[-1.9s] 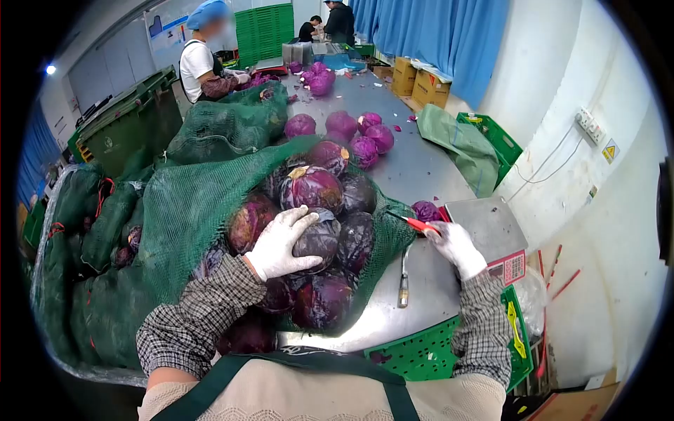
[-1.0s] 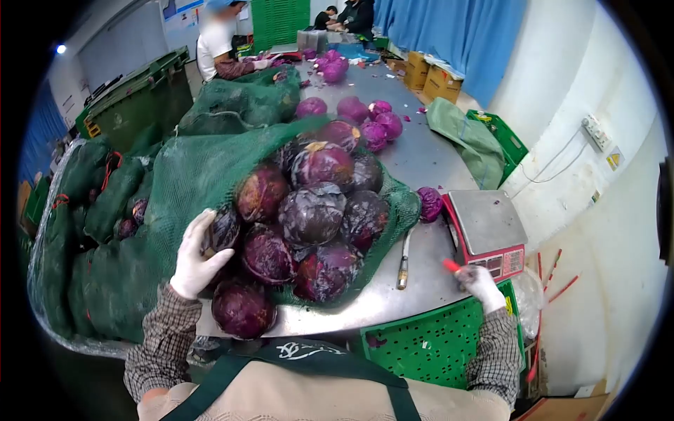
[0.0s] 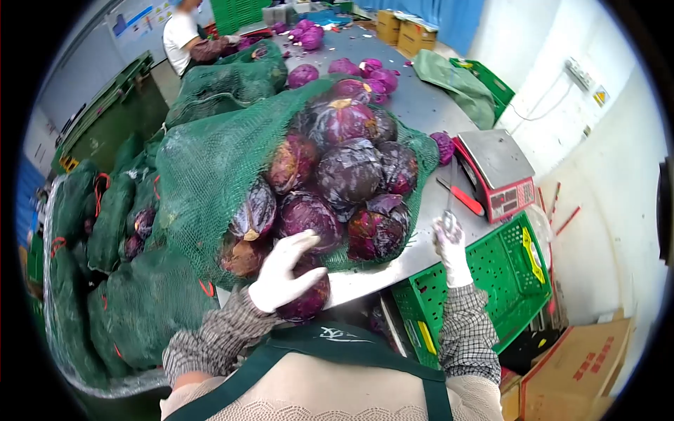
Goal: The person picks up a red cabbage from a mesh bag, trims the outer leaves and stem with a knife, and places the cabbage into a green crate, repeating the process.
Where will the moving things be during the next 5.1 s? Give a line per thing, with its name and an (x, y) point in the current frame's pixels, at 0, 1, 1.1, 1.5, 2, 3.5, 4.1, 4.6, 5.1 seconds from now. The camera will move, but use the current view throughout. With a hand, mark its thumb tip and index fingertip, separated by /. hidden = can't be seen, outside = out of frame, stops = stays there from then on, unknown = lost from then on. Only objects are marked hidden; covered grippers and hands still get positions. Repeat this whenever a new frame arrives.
curved knife with wooden handle: (450, 205) (419, 199) (441, 228) (469, 269) (489, 250) (462, 266) (478, 247) (473, 233) (476, 228)
red cabbage: (378, 229) (388, 237) (408, 240) (433, 251) (439, 260) (474, 230) (468, 220) (471, 214) (467, 208)
left hand: (321, 273)/(316, 240) (378, 264)/(357, 216) (395, 268)/(392, 214) (402, 289)/(409, 235) (418, 279)/(437, 226) (457, 261)/(483, 210) (470, 233)/(479, 188) (474, 228)/(476, 183) (479, 214)/(471, 178)
right hand: (437, 224)/(438, 216) (416, 221)/(413, 215) (435, 245)/(435, 239) (448, 280)/(447, 279) (469, 257)/(467, 255) (446, 275)/(451, 266) (459, 264)/(467, 256) (459, 255)/(460, 254) (468, 247)/(468, 248)

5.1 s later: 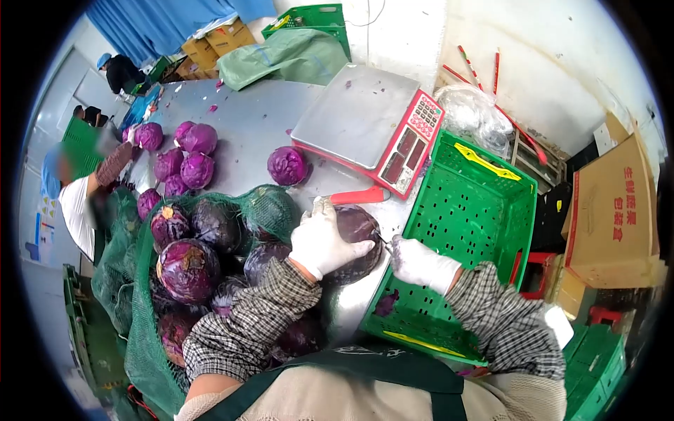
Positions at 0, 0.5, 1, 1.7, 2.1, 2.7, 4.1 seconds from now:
curved knife with wooden handle: (383, 241) (388, 243) (387, 246) (382, 258) (410, 264) (396, 252) (386, 284)
red cabbage: (349, 243) (354, 244) (356, 251) (358, 277) (371, 290) (377, 288) (372, 298)
left hand: (366, 242)/(326, 202) (371, 241)/(330, 207) (370, 251)/(322, 204) (356, 310)/(328, 255) (377, 335)/(343, 269) (399, 317)/(372, 254) (386, 323)/(355, 272)
right hand: (391, 261)/(394, 258) (395, 257)/(391, 247) (392, 262)/(389, 254) (375, 280)/(374, 274) (402, 296)/(405, 277) (397, 282)/(405, 274) (389, 311)/(400, 285)

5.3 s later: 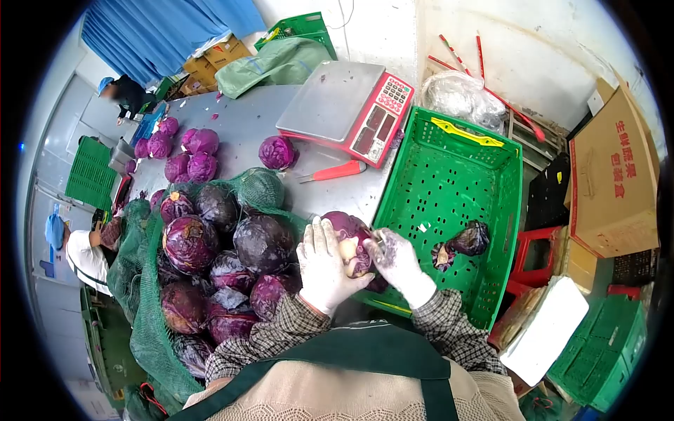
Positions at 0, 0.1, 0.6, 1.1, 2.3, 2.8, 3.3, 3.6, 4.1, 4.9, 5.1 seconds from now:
curved knife with wooden handle: (373, 237) (377, 234) (362, 236) (403, 233) (371, 239) (401, 208) (417, 237) (356, 215) (453, 250) (383, 212) (370, 217)
red cabbage: (343, 245) (344, 246) (335, 248) (327, 250) (341, 237) (349, 242) (334, 239) (340, 238) (327, 241) (358, 229) (357, 232)
right hand: (370, 244)/(377, 236) (381, 239)/(385, 237) (368, 261)/(373, 240) (401, 240)/(394, 245) (367, 248)/(376, 221) (397, 220)/(397, 217) (415, 239)/(418, 229) (364, 244)/(373, 224) (444, 257)/(444, 254) (381, 242)/(393, 213) (384, 234)/(388, 208)

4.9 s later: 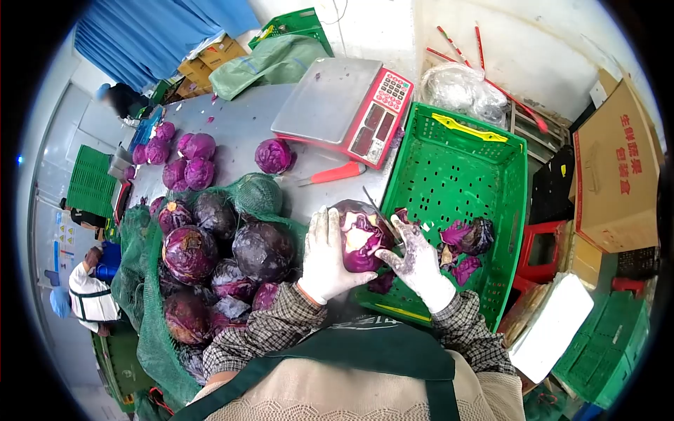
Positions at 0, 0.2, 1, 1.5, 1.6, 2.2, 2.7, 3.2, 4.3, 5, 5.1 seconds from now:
curved knife with wooden handle: (383, 219) (370, 224) (422, 193) (385, 233) (368, 240) (380, 200) (367, 243) (390, 194) (391, 221) (380, 203) (390, 196)
red cabbage: (358, 238) (356, 240) (326, 245) (349, 248) (345, 249) (346, 256) (349, 245) (351, 243) (337, 253) (331, 261) (335, 255)
left hand: (370, 274)/(332, 211) (367, 277)/(327, 213) (326, 249)/(296, 213) (367, 273)/(318, 220) (369, 272)/(320, 222) (365, 285)/(321, 235) (374, 270)/(329, 217) (373, 266)/(331, 216) (367, 277)/(322, 229) (344, 302)/(338, 235) (345, 296)/(335, 237)
right hand: (382, 251)/(394, 219) (385, 241)/(388, 215) (417, 214)/(419, 210) (386, 243)/(391, 216) (371, 251)/(376, 222) (384, 208)/(389, 207) (372, 257)/(381, 226) (394, 210)/(393, 203) (393, 231)/(392, 219) (378, 218)/(376, 202) (396, 213)/(396, 199)

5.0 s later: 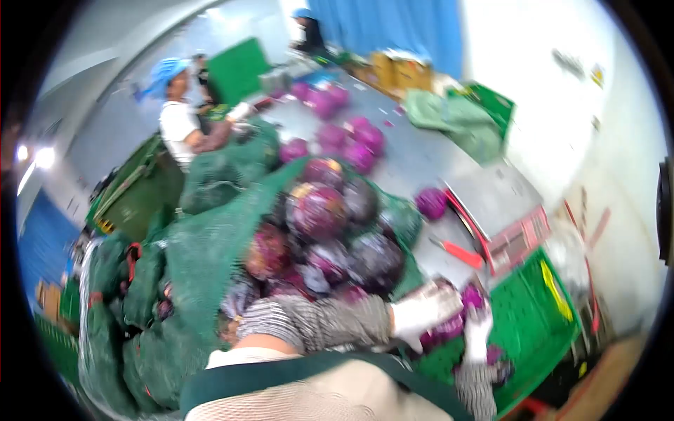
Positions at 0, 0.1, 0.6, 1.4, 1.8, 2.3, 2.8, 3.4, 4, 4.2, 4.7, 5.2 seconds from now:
curved knife with wooden handle: (479, 300) (486, 300) (467, 318) (481, 316) (489, 317) (480, 319) (454, 312) (480, 293) (497, 347) (471, 329) (446, 337) (477, 333)
left hand: (417, 348)/(460, 303) (422, 345)/(457, 302) (439, 340)/(456, 284) (445, 341)/(459, 289) (438, 347)/(458, 296) (431, 340)/(447, 279) (439, 333)/(443, 277) (446, 332)/(453, 282) (416, 339)/(453, 287) (429, 343)/(453, 288) (437, 347)/(453, 304) (440, 354)/(456, 316)
right hand: (470, 309)/(477, 297) (480, 314)/(487, 305) (462, 327)/(482, 311) (468, 324)/(478, 319) (482, 332)/(486, 328) (465, 335)/(477, 323) (450, 331)/(470, 314) (478, 301)/(480, 300) (497, 352)/(506, 341) (464, 347)/(478, 333) (441, 344)/(458, 330) (464, 348)/(462, 343)

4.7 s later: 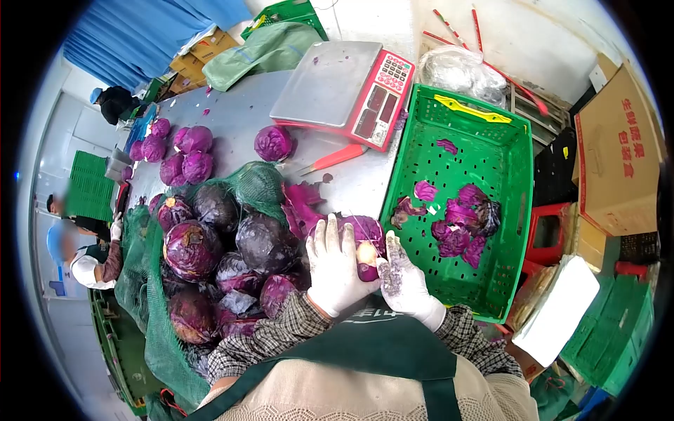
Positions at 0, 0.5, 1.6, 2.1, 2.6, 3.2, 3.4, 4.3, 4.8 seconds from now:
curved knife with wooden handle: (381, 253) (411, 221) (389, 256) (404, 237) (387, 214) (419, 218) (457, 218) (358, 217) (358, 209)
red cabbage: (355, 248) (356, 255) (351, 242) (359, 238) (364, 248) (344, 255) (333, 260) (334, 249) (339, 235)
left hand: (375, 274)/(346, 225) (386, 277)/(360, 234) (370, 269)/(338, 220) (380, 265)/(344, 217) (375, 280)/(358, 229) (347, 296)/(338, 251) (326, 300)/(321, 260) (353, 290)/(315, 225) (361, 261)/(317, 207)
right hand: (383, 263)/(387, 236) (411, 246)/(407, 241) (401, 274)/(401, 265) (396, 256)/(393, 254) (384, 248)/(382, 225) (418, 237)/(415, 236) (449, 235)/(449, 232) (357, 250)/(360, 214) (362, 221)/(354, 203)

